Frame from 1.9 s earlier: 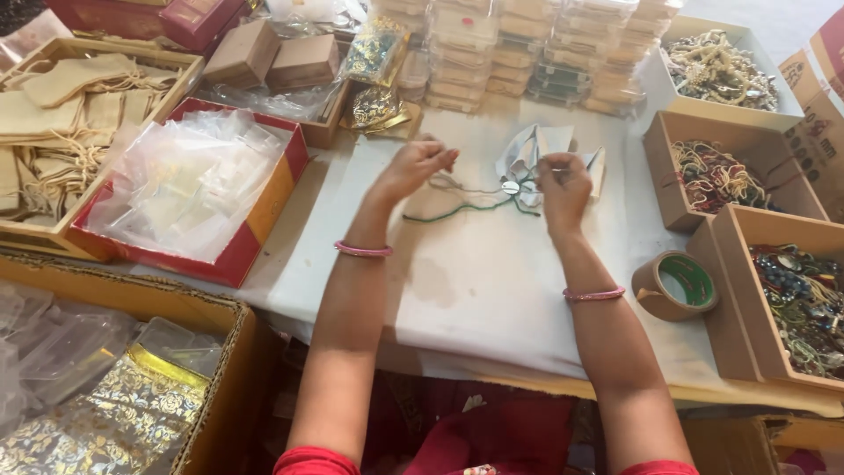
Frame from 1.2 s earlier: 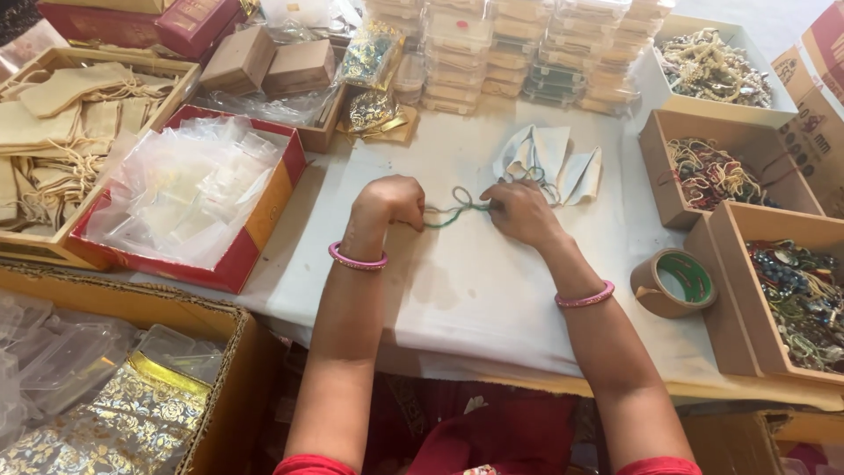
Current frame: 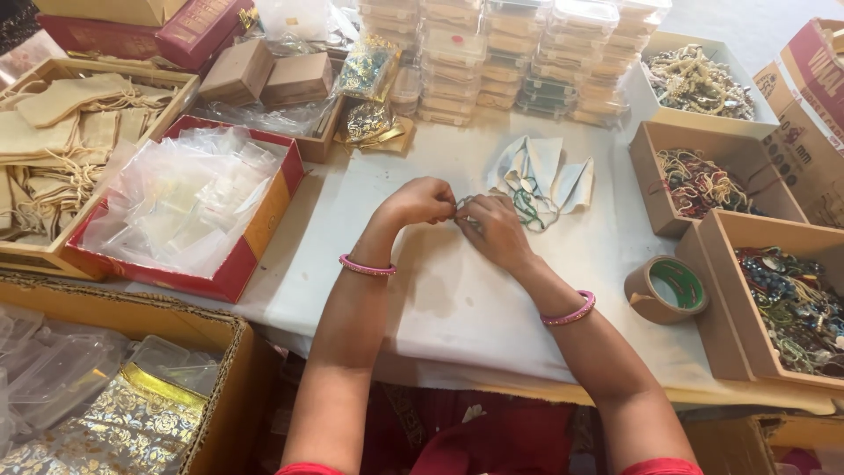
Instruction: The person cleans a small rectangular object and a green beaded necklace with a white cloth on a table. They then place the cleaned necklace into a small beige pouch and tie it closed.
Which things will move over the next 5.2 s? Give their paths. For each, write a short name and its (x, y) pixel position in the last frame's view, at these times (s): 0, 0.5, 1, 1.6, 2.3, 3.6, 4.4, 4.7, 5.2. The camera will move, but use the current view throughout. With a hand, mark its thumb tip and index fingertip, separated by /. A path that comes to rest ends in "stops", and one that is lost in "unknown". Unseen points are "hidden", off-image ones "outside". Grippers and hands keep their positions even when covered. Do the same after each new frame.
green beaded necklace: (521, 205) (514, 198) (484, 200) (465, 216) (485, 204) (489, 189) (487, 187) (473, 181) (481, 185)
white cloth: (542, 173) (542, 173) (542, 173) (542, 173) (538, 163) (553, 144) (547, 153) (534, 168) (498, 154)
left hand: (448, 212)/(447, 213) (440, 182)/(445, 174) (406, 166)/(403, 161) (354, 175)/(355, 169) (388, 196)/(385, 188) (379, 182)/(381, 182) (383, 184)/(373, 177) (377, 178)/(367, 175) (379, 171)/(372, 171)
right hand: (461, 224)/(461, 218) (475, 222)/(476, 197) (545, 223)/(533, 207) (537, 236)/(531, 223) (526, 194)/(529, 181) (569, 179)/(547, 152) (547, 177)/(535, 157) (552, 198)/(530, 179) (518, 189)/(513, 161)

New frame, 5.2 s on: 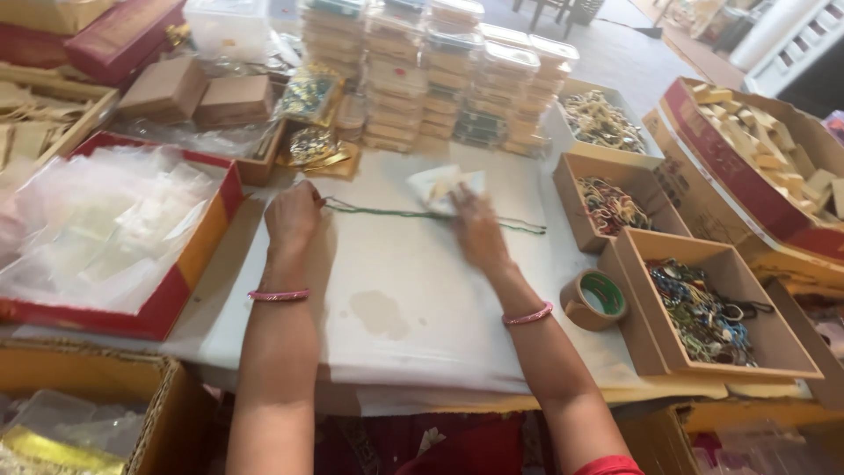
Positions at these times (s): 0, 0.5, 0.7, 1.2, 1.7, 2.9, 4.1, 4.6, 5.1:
green beaded necklace: (422, 214) (423, 213) (420, 215) (377, 205) (426, 214) (417, 208) (423, 206) (405, 211) (433, 210)
white cloth: (444, 187) (517, 205) (445, 179) (411, 199) (523, 195) (466, 208) (464, 198) (437, 199) (472, 182)
right hand: (457, 218)/(452, 192) (511, 216)/(522, 217) (462, 200)/(466, 175) (432, 216)/(417, 204) (522, 205)/(516, 195) (483, 220)/(471, 211) (476, 208)/(473, 202) (457, 213)/(439, 201) (482, 196)/(474, 183)

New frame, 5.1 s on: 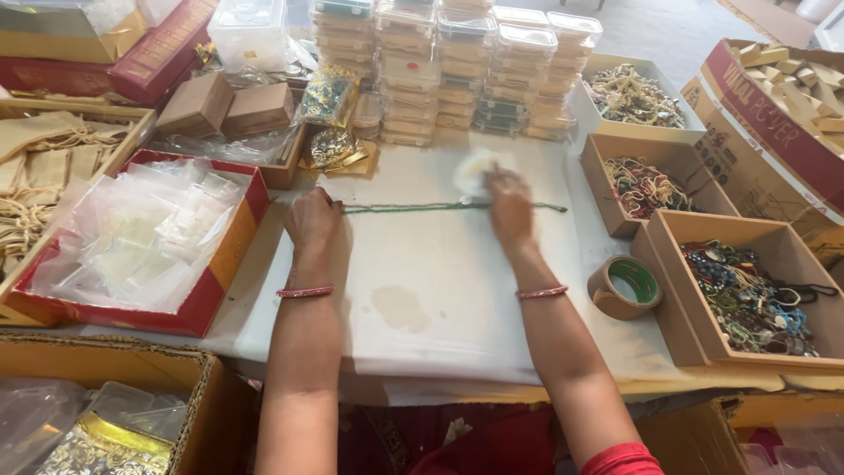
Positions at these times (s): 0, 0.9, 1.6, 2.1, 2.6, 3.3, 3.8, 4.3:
green beaded necklace: (446, 206) (449, 207) (438, 200) (422, 205) (473, 190) (426, 228) (441, 216) (394, 212)
white cloth: (483, 175) (520, 175) (481, 177) (530, 157) (542, 155) (436, 190) (513, 187) (431, 217)
left hand: (339, 202)/(328, 202) (350, 197)/(339, 196) (330, 204)/(332, 206) (417, 210)/(409, 187) (462, 182)/(466, 167) (407, 215)/(400, 211) (385, 212)/(380, 207) (380, 219)/(374, 206)
right hand: (495, 188)/(486, 175) (520, 185)/(515, 178) (485, 205)/(476, 188) (527, 185)/(529, 167) (534, 184)/(539, 169) (444, 212)/(435, 198) (503, 205)/(498, 193) (456, 235)/(436, 233)

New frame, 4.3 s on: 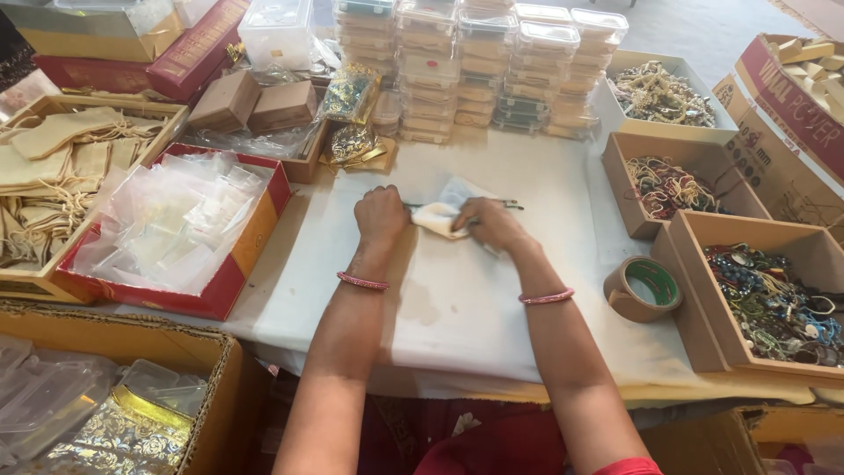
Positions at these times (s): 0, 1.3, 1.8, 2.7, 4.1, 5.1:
green beaded necklace: (415, 206) (497, 203) (457, 207) (459, 206) stops
white cloth: (451, 211) (429, 176) (525, 189) (513, 173) (518, 178) (524, 178)
right hand: (475, 230)/(456, 227) (442, 213)/(436, 195) (499, 199)/(511, 181) (511, 190)/(504, 177) (517, 202)/(510, 185) (526, 201)/(518, 189)

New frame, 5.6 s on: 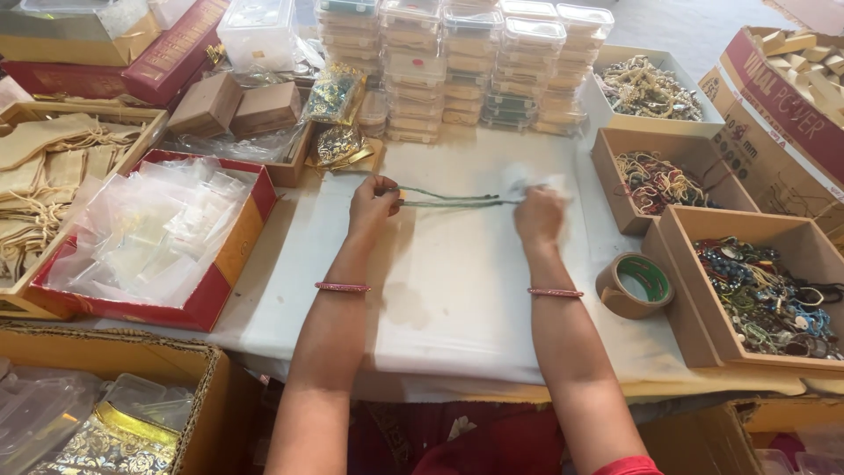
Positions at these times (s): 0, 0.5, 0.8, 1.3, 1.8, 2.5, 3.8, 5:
green beaded necklace: (448, 199) (439, 228) (482, 177) (470, 213) (505, 212) stops
white cloth: (535, 185) (576, 206) stops
left hand: (397, 192)/(394, 187) (429, 200)/(432, 191) (433, 200)/(433, 201) (422, 215)/(420, 215) (416, 203)/(420, 208) (420, 212)/(425, 207) (427, 206)/(428, 200) (414, 192)/(434, 214)
right hand: (522, 202)/(523, 197) (444, 204)/(442, 206) (517, 156)/(520, 168) (480, 206)/(491, 181) (438, 213)/(437, 204) (430, 223)/(431, 208) (441, 203)/(434, 194) (446, 202)/(444, 201)

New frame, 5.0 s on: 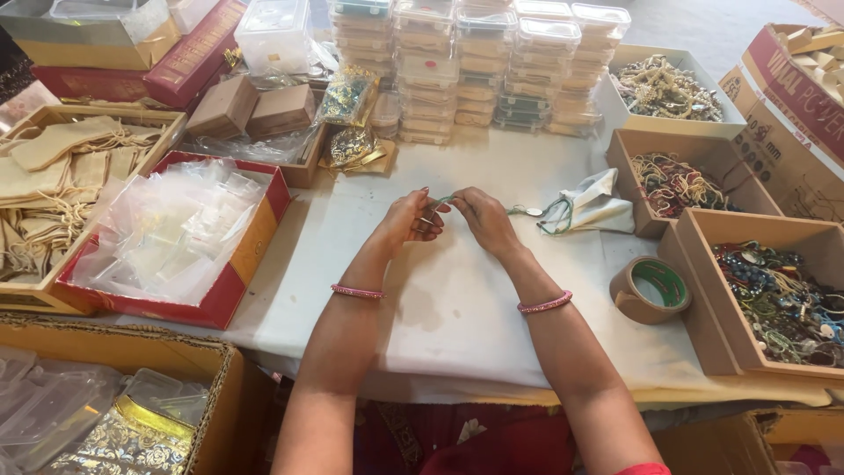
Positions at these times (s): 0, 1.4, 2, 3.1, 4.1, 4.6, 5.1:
green beaded necklace: (521, 210) (520, 216) (493, 220) (447, 193) (446, 206) (448, 209) (436, 183)
left hand: (426, 190)/(446, 212) (441, 193)/(450, 209) (417, 171)/(428, 171) (437, 177)/(451, 194) (437, 193)/(441, 200) (452, 196)/(447, 212) (423, 167)/(430, 181)
right hand: (457, 200)/(456, 199) (455, 193)/(457, 194) (425, 220)/(433, 219) (456, 192)/(458, 195) (450, 209)/(446, 202) (456, 201)/(457, 195) (437, 216)/(437, 211)

